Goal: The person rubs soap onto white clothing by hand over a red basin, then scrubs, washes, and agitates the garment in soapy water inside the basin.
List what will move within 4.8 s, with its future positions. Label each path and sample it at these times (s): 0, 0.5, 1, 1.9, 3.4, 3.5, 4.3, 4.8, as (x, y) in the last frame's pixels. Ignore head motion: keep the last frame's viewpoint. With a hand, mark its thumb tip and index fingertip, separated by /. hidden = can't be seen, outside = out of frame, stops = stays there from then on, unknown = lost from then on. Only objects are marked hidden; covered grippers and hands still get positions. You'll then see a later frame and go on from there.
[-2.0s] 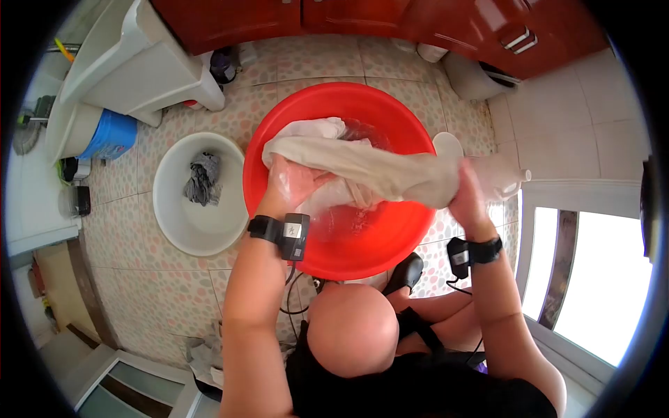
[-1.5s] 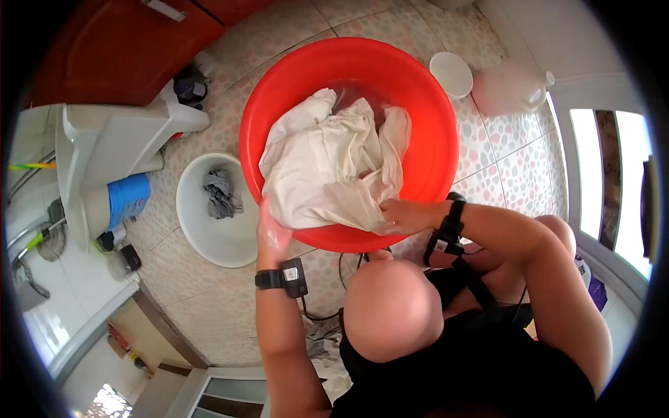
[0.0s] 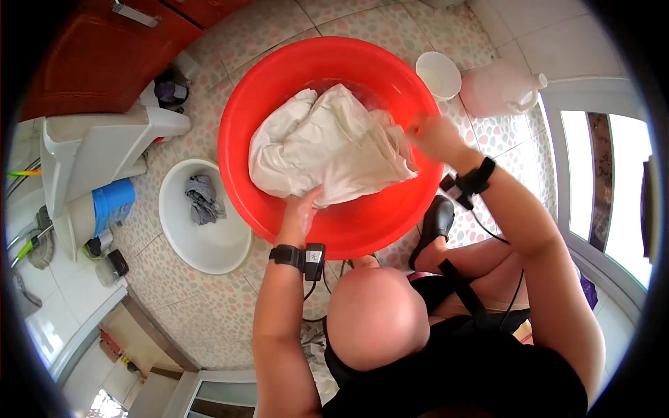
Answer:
white garment: (329, 146) (328, 147) (328, 144) (315, 148) (324, 141) (324, 141) (314, 141) (313, 142)
left hand: (320, 187)/(317, 176) (324, 178)/(323, 183) (320, 175)/(323, 182) (314, 176)/(309, 166) (324, 161)/(330, 157) (327, 157)/(334, 153) (327, 150)/(340, 142) (320, 144)/(332, 136)
right hand: (412, 131)/(415, 129) (417, 77)/(417, 73) (432, 53)/(431, 59) (364, 155)/(354, 144) (439, 42)/(431, 62) (456, 34)/(430, 53) (358, 138)/(351, 144) (365, 129)/(366, 119)

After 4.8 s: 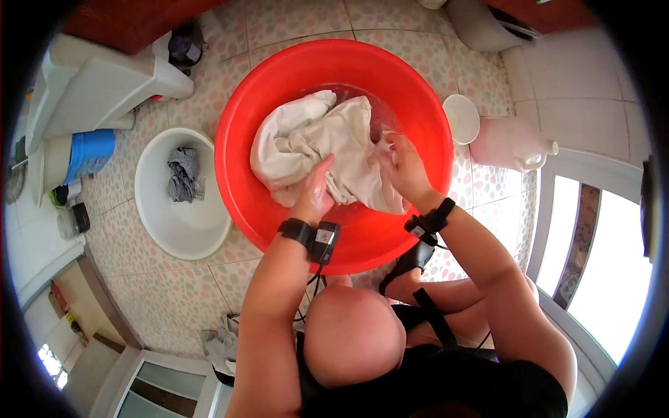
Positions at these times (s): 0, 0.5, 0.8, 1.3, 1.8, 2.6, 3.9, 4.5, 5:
white garment: (324, 146) (321, 142) (316, 141) (317, 142) (315, 140) (312, 140) (335, 138) (330, 136) (329, 141)
left hand: (332, 151)/(344, 146) (329, 150)/(334, 155) (331, 137)/(333, 162) (337, 145)/(343, 150) (320, 132)/(340, 148) (330, 133)/(343, 144) (332, 135)/(343, 146) (328, 128)/(343, 143) (336, 139)/(345, 145)
right hand: (382, 149)/(385, 139) (360, 137)/(349, 139) (342, 157)/(357, 161) (349, 128)/(359, 147) (339, 125)/(346, 141) (339, 139)/(348, 159) (344, 126)/(350, 150) (341, 126)/(350, 150) (348, 115)/(357, 139)

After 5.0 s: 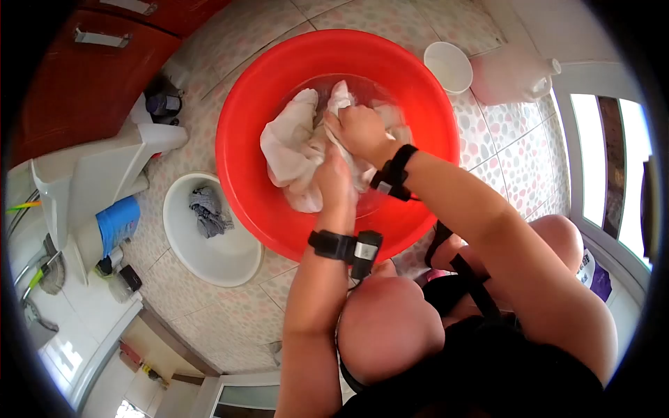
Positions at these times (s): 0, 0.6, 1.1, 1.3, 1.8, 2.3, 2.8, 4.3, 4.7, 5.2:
white garment: (318, 141) (320, 145) (325, 144) (328, 142) (326, 143) (311, 149) (314, 138) (326, 139) (322, 169) (322, 158)
left hand: (324, 137)/(338, 137) (322, 145)/(335, 146) (295, 152)/(302, 139) (302, 152)/(308, 142) (320, 154)/(314, 142) (330, 134)/(342, 137) (309, 127)/(330, 138) (319, 137)/(335, 139) (293, 166)/(323, 154) (300, 161)/(321, 144)
right hand: (323, 110)/(345, 128) (331, 120)/(351, 133) (378, 126)/(373, 145) (395, 109)/(376, 112) (370, 131)/(358, 131) (334, 144)/(352, 133) (322, 149)/(330, 155) (325, 144)/(340, 148) (347, 126)/(356, 132) (353, 121)/(349, 132)

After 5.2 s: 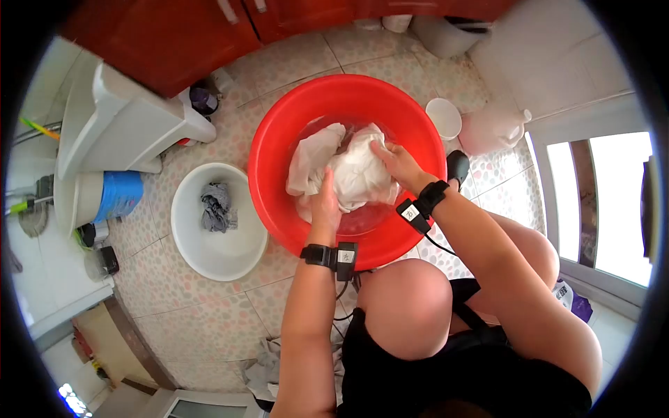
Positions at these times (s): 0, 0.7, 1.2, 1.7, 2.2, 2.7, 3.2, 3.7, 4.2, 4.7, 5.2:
white garment: (341, 169) (339, 151) (351, 149) (353, 154) (356, 152) (355, 153) (355, 153) (360, 158) (352, 156) (362, 145) (362, 154)
left hand: (323, 168)/(339, 161) (345, 142)/(362, 153) (353, 144)/(359, 158) (366, 146)/(363, 158) (366, 141)/(374, 163) (345, 153)/(350, 162) (336, 156)/(338, 154) (337, 161)/(340, 156) (359, 157)/(356, 175) (351, 138)/(353, 144) (331, 146)/(345, 146)
right hand: (372, 141)/(366, 152) (361, 138)/(369, 143) (359, 138)/(361, 153) (363, 136)/(369, 151) (368, 134)/(371, 154) (357, 161)/(364, 173) (389, 136)/(378, 145) (397, 145)/(385, 155) (366, 152)/(378, 168) (361, 141)/(362, 155) (423, 112)/(422, 119)

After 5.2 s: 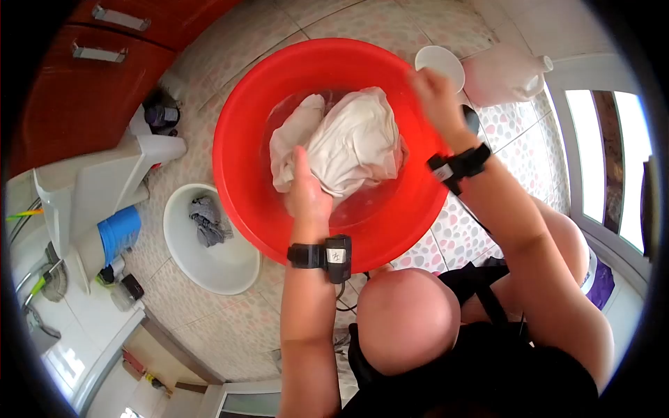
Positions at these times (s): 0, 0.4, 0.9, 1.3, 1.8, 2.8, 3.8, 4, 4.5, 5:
white garment: (338, 143) (335, 142) (339, 142) (335, 148) (320, 152) (319, 151) (319, 153) (316, 152) (323, 148) (324, 149)
left hand: (295, 145)/(316, 135) (333, 147)/(328, 132) (346, 156)/(334, 138) (342, 152)/(342, 140) (336, 150)/(338, 137) (335, 154)/(341, 147) (322, 139)/(339, 168) (333, 136)/(347, 154) (321, 133)/(337, 142) (329, 135)/(339, 140)
right hand: (410, 74)/(410, 81) (413, 58)/(417, 63) (417, 54)/(422, 64) (452, 33)/(411, 49) (377, 111)/(359, 128) (371, 168)/(358, 157) (352, 151)/(357, 126) (339, 154)/(343, 124) (332, 124)/(343, 132) (329, 123)/(341, 133)

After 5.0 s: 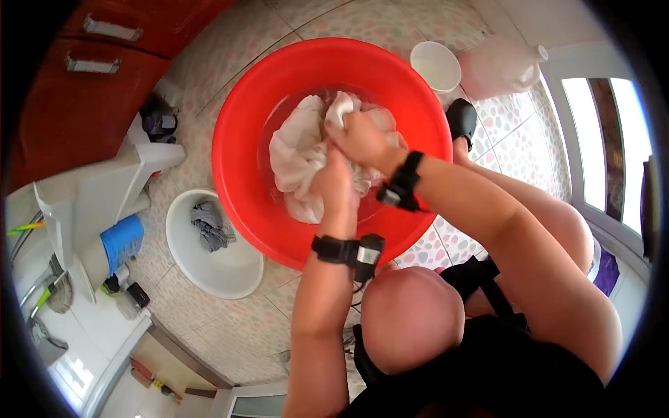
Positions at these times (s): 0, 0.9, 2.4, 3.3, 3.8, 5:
left hand: (326, 135)/(336, 140) (312, 151)/(313, 153) (327, 129)/(344, 141) (315, 129)/(331, 128) (332, 139)/(343, 143) (327, 140)/(333, 142)
right hand: (326, 124)/(339, 133) (356, 120)/(354, 128) (325, 123)/(342, 135) (324, 134)/(341, 142) (336, 117)/(354, 124) (340, 161)/(355, 164)

